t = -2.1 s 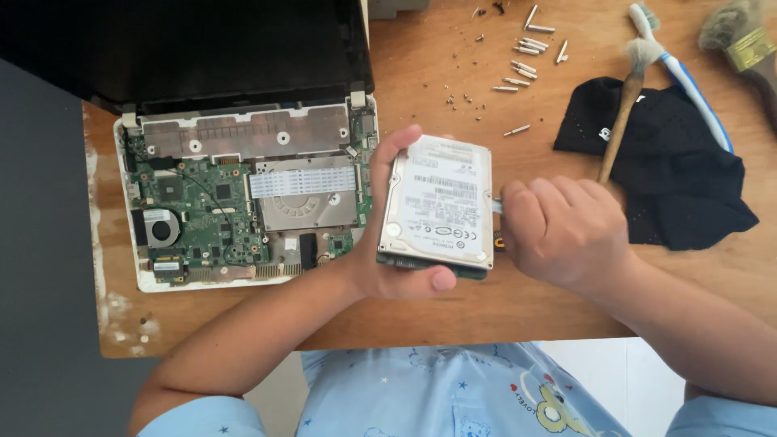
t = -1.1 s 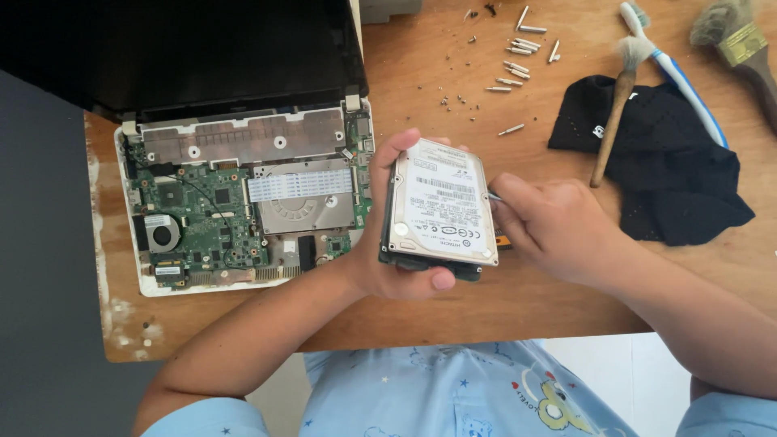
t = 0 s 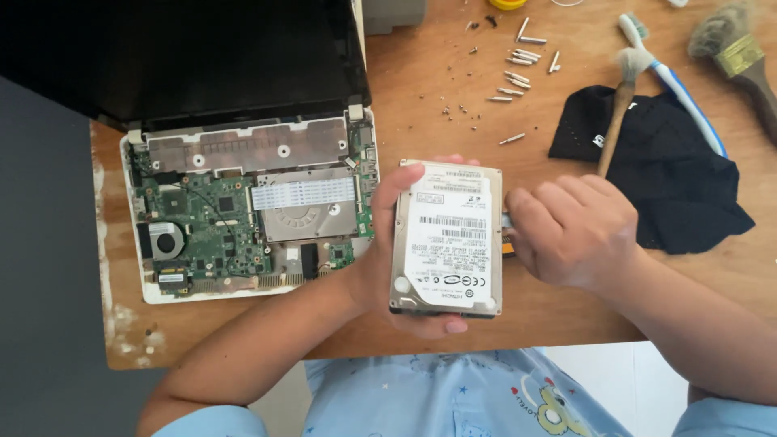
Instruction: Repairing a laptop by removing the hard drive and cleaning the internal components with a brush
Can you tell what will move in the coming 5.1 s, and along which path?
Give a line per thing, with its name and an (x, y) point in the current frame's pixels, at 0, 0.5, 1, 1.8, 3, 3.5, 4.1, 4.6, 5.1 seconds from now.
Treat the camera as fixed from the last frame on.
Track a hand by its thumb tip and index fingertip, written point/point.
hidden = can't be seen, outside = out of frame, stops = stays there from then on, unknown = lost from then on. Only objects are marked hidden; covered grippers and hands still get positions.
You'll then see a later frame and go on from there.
silver hard drive with white label: (447, 238) (453, 227) (430, 182) (436, 198) (466, 174) (487, 168) (482, 169) (472, 163) (464, 159)
flat metal bracket strip: (507, 223) (499, 204) (494, 190) (503, 198) hidden hidden hidden hidden (513, 174)
left hand: (457, 326)/(419, 175) (456, 307)/(422, 161) (427, 196)/(430, 146) (433, 237)/(435, 137) (405, 165)/(454, 170) (448, 199)/(456, 157) (450, 201)/(456, 169) (446, 188)/(444, 147) (429, 174)/(433, 146)
right hand: (509, 228)/(523, 207) (504, 222)/(521, 229) (502, 196)/(531, 206) (509, 205)/(541, 218) (494, 192)/(483, 163) (510, 188)/(503, 159) (510, 188)/(500, 153) (518, 184)/(505, 136) (680, 57)/(684, 56)

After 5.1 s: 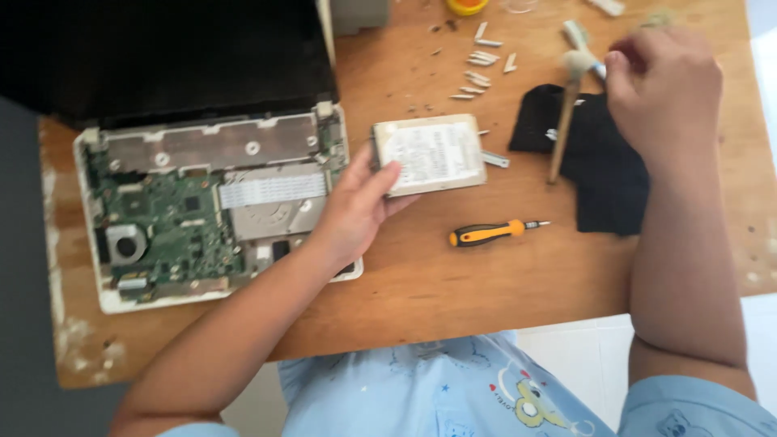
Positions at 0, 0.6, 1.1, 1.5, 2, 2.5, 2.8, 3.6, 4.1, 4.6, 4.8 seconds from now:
silver hard drive with white label: (430, 154) (426, 143) (447, 163) (454, 154) (418, 137) (395, 136) (376, 133) (429, 181) (445, 165) stops
thin wooden brush with white bristles: (566, 118) (666, 59) (594, 102) (584, 157) (586, 99) (646, 81) (515, 131) (483, 125) (556, 90) (484, 131) (497, 119)
black cloth with white logo: (589, 154) (586, 131) (536, 161) (536, 161) (536, 161) (599, 132) (618, 131) stops
left hand: (397, 169)/(399, 143) (389, 157)/(395, 132) (403, 174)/(419, 140) (411, 191)/(435, 158) (373, 154)/(386, 117) (329, 134)/(347, 104) (308, 132)/(334, 100) (400, 178)/(393, 139) (414, 201)/(399, 141) (401, 216)/(400, 169) (403, 224)/(406, 182)
right hand: (613, 57)/(617, 57) (614, 51)/(608, 37) (567, 103)/(577, 73) (519, 159)/(518, 162) (564, 107)/(545, 104) (625, 75)/(634, 47) (481, 173)/(482, 141) (463, 138)/(444, 139) (545, 61)/(513, 79) (467, 139)/(460, 126) (479, 122)/(473, 110)

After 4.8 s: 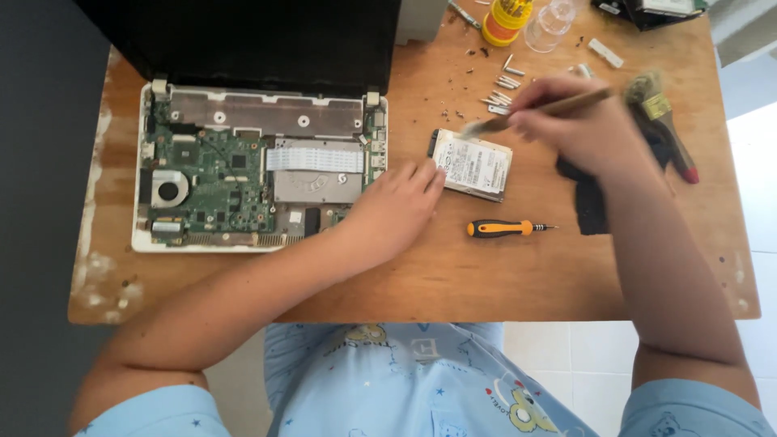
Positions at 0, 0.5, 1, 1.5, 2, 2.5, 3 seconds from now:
thin wooden brush with white bristles: (539, 113) (541, 117) (532, 145) (563, 135) (557, 132) (583, 106) (643, 81)
left hand: (429, 210)/(438, 173) (444, 219)/(442, 179) (438, 219)/(440, 182) (438, 220)/(440, 181) (438, 220)/(439, 181) (438, 221)/(440, 180) (442, 207)/(456, 166)
right hand: (513, 124)/(511, 113) (515, 115)/(520, 117) (504, 151)/(503, 151) (539, 127)/(556, 149) (527, 123)/(531, 134) (557, 89)/(561, 100) (636, 63)/(632, 57)

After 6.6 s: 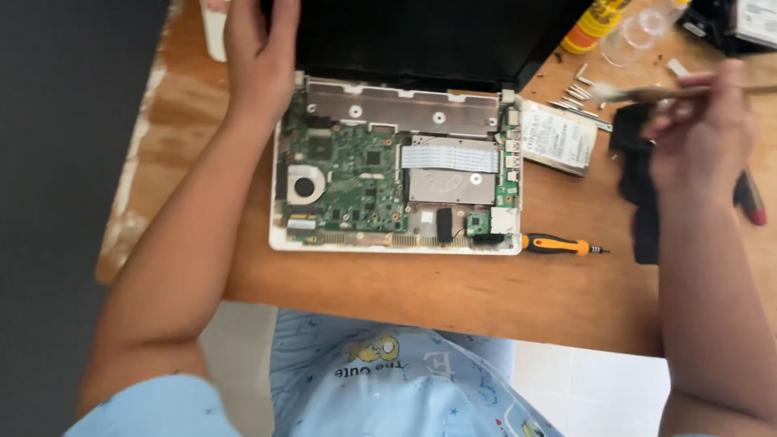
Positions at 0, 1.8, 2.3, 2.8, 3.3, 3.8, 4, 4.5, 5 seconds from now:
thin wooden brush with white bristles: (686, 93) (492, 232) (561, 200) (628, 158) (642, 177) (502, 278) (511, 255) (582, 234) (563, 213)
small black rectangular wired component: (444, 225) (444, 225) (444, 225) (444, 225) (471, 216) (479, 205) (479, 204) (479, 206) (475, 209)
right hand: (732, 62)/(686, 82) (476, 236)/(470, 225) (536, 187)/(528, 194) (637, 137)/(610, 145) (623, 175)/(614, 164) (495, 292)/(479, 268) (497, 264)/(496, 247) (558, 231)/(542, 236) (540, 209)/(541, 210)

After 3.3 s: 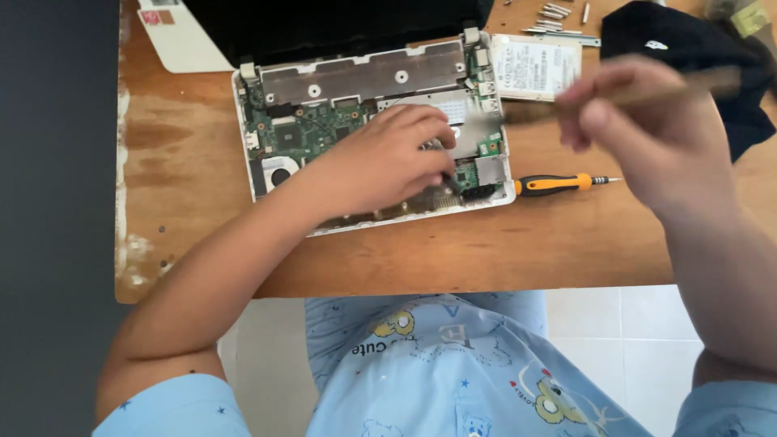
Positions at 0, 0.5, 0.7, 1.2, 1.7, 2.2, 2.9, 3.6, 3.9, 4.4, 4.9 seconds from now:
thin wooden brush with white bristles: (603, 104) (471, 243) (476, 218) (540, 182) (526, 162) (582, 136) (579, 146) (574, 142) (607, 59) (588, 61) (582, 32)
small black rectangular wired component: (450, 183) (456, 171) (455, 170) (455, 173) (450, 179) (450, 187) (447, 185) (446, 187) (448, 194) (443, 205) (431, 194)
left hand: (437, 182)/(442, 172) (431, 159)/(443, 155) (435, 156)/(442, 151) (428, 145)/(440, 146) (433, 151)/(435, 147) (435, 157)/(436, 159) (434, 157)/(432, 152) (434, 160)/(433, 156) (432, 170)/(435, 169) (432, 197)/(433, 178) (428, 150)/(422, 101)
right hand: (581, 107)/(572, 98) (466, 258)/(448, 237) (463, 229)/(461, 212) (513, 184)/(504, 192) (500, 163)/(505, 164) (556, 130)/(543, 145) (551, 144)/(547, 167) (540, 134)/(535, 155) (593, 35)/(567, 61) (565, 49)/(556, 61) (573, 31)/(563, 23)

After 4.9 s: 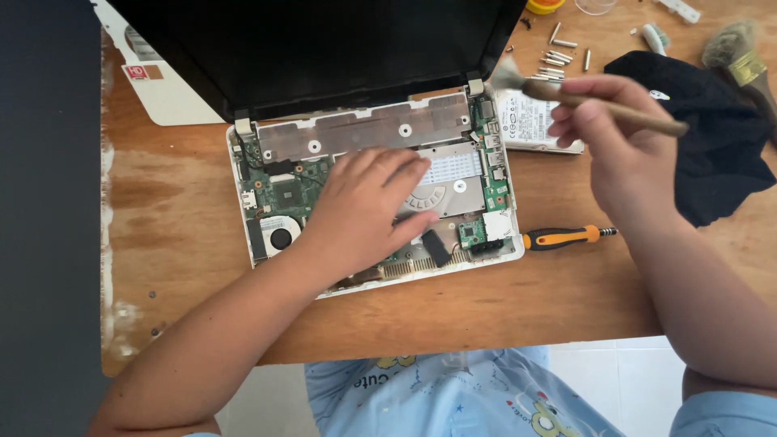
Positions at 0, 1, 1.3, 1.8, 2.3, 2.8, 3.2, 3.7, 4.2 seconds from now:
thin wooden brush with white bristles: (589, 102) (582, 124) (570, 122) (614, 142) (583, 141) (622, 119) (598, 123) (573, 85) (556, 153)
left hand: (433, 216)/(425, 164) (422, 217)/(423, 178) (418, 195)/(416, 148) (417, 203)/(414, 151) (418, 205)/(415, 154) (417, 206)/(413, 154) (413, 201)/(408, 148) (293, 113)/(276, 89) (208, 71)/(139, 41)
right hand: (580, 101)/(569, 90) (567, 122)/(561, 110) (562, 117)/(547, 111) (609, 125)/(573, 143) (569, 133)/(550, 130) (614, 104)/(592, 113) (595, 79)/(580, 121) (561, 54)/(551, 84) (548, 150)/(535, 164)

